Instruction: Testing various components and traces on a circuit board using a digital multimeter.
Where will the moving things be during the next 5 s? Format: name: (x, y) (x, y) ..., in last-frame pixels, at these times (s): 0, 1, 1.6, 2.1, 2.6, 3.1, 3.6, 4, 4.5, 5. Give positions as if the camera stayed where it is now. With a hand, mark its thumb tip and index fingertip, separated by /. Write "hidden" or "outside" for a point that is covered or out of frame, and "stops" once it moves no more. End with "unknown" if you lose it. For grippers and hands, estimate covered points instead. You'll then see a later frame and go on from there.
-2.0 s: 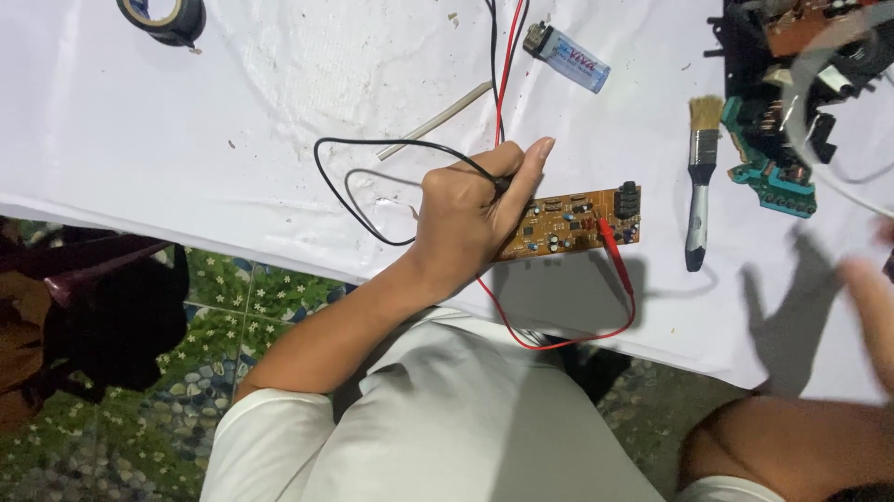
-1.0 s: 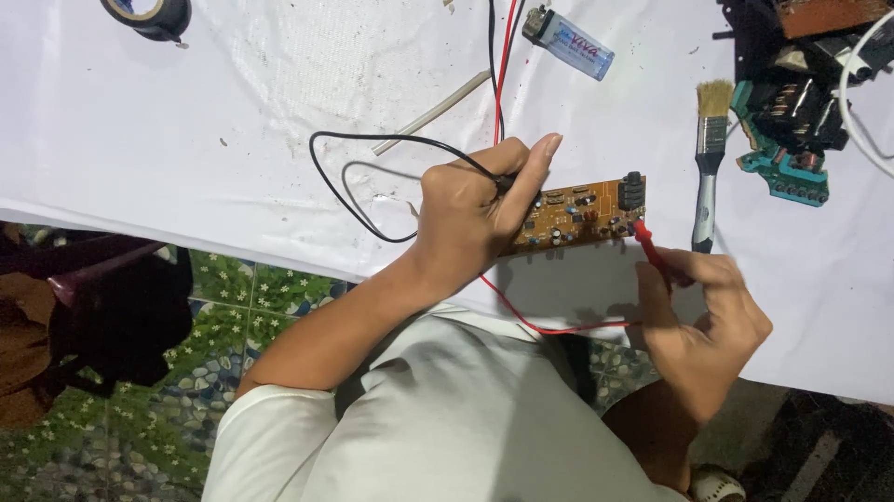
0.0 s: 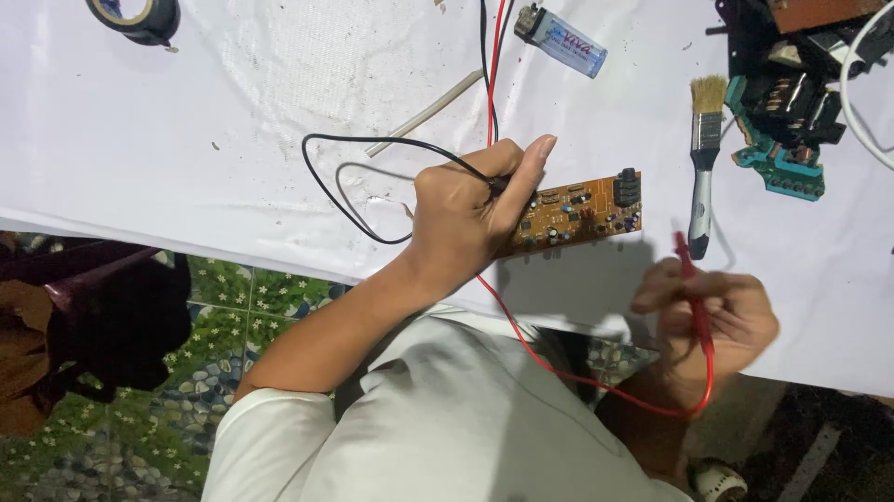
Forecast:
red multimeter probe: (693, 289) (607, 231) (611, 233) (617, 245) (611, 252) (613, 251) (615, 248) stops
black multimeter probe: (497, 184) (507, 185) (511, 186) (509, 204) (519, 212) (520, 212) (519, 209) (526, 211) stops
left hand: (542, 154)/(499, 199) (554, 153)/(521, 202) (559, 152)/(527, 203) (562, 172)/(529, 216) (576, 183)/(540, 221) stops
right hand: (683, 291)/(691, 295) (619, 240)/(600, 224) (624, 241)/(604, 223) (633, 253)/(610, 237) (615, 251)/(597, 243) (613, 249)/(594, 241) (623, 249)/(603, 238) stops

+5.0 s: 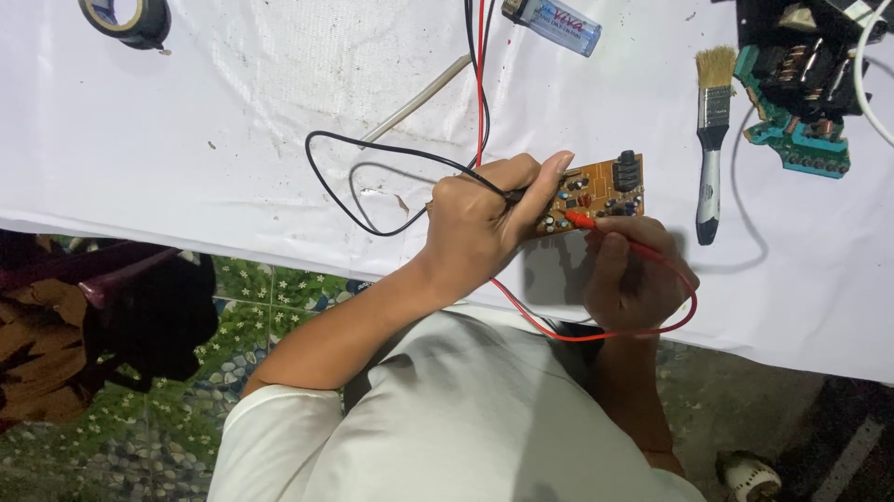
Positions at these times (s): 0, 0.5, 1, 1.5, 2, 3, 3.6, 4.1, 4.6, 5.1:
red multimeter probe: (605, 233) (608, 233) (607, 234) (623, 224) (615, 223) (628, 240) (614, 234) (605, 232) (633, 222) (636, 217)
black multimeter probe: (514, 195) (514, 197) (518, 196) (513, 192) (519, 184) (522, 192) (537, 206) (534, 213) (537, 205) (551, 204)
left hand: (562, 165)/(533, 208) (563, 165)/(536, 204) (566, 166)/(535, 207) (563, 160)/(533, 207) (567, 148)/(538, 198) (572, 162)/(544, 205) (597, 176)/(561, 206) (596, 181)/(558, 208) (592, 173)/(561, 203) (610, 173)/(579, 199)
right hand: (617, 232)/(600, 227) (618, 230)/(601, 226) (618, 231)/(603, 225) (643, 236)/(625, 221) (625, 229)/(615, 214) (658, 248)/(636, 233) (624, 237)/(611, 224) (607, 239)/(597, 225) (655, 238)/(637, 220) (659, 225)/(641, 211)

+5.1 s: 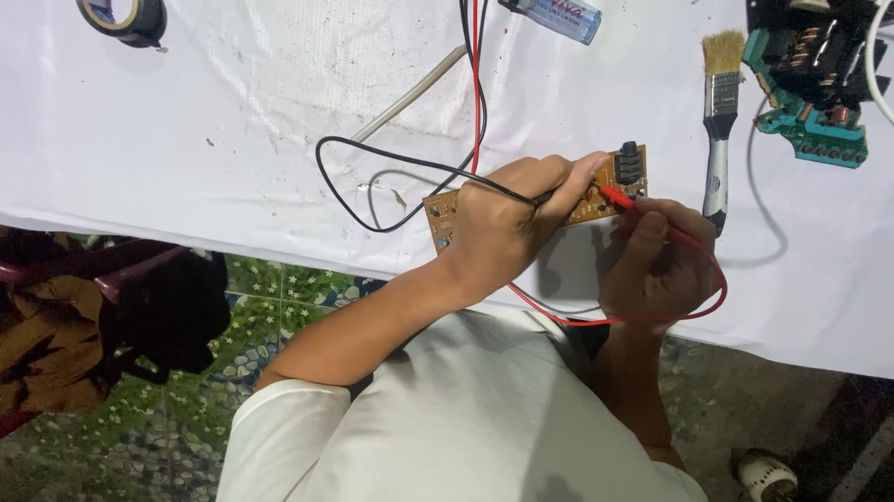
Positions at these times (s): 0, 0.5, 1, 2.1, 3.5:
red multimeter probe: (637, 211) (634, 206) (631, 202) (628, 202) (647, 181)
black multimeter probe: (545, 198) (537, 199) (539, 205) (530, 211) (518, 205)
left hand: (604, 165)/(574, 192) (607, 167)/(576, 193) (607, 170)/(578, 192) (593, 177)/(568, 198) (563, 164)/(568, 152)
right hand: (660, 218)/(643, 204) (656, 218)/(639, 201) (654, 212)/(637, 195) (659, 212)/(634, 198) (676, 177)/(646, 186)

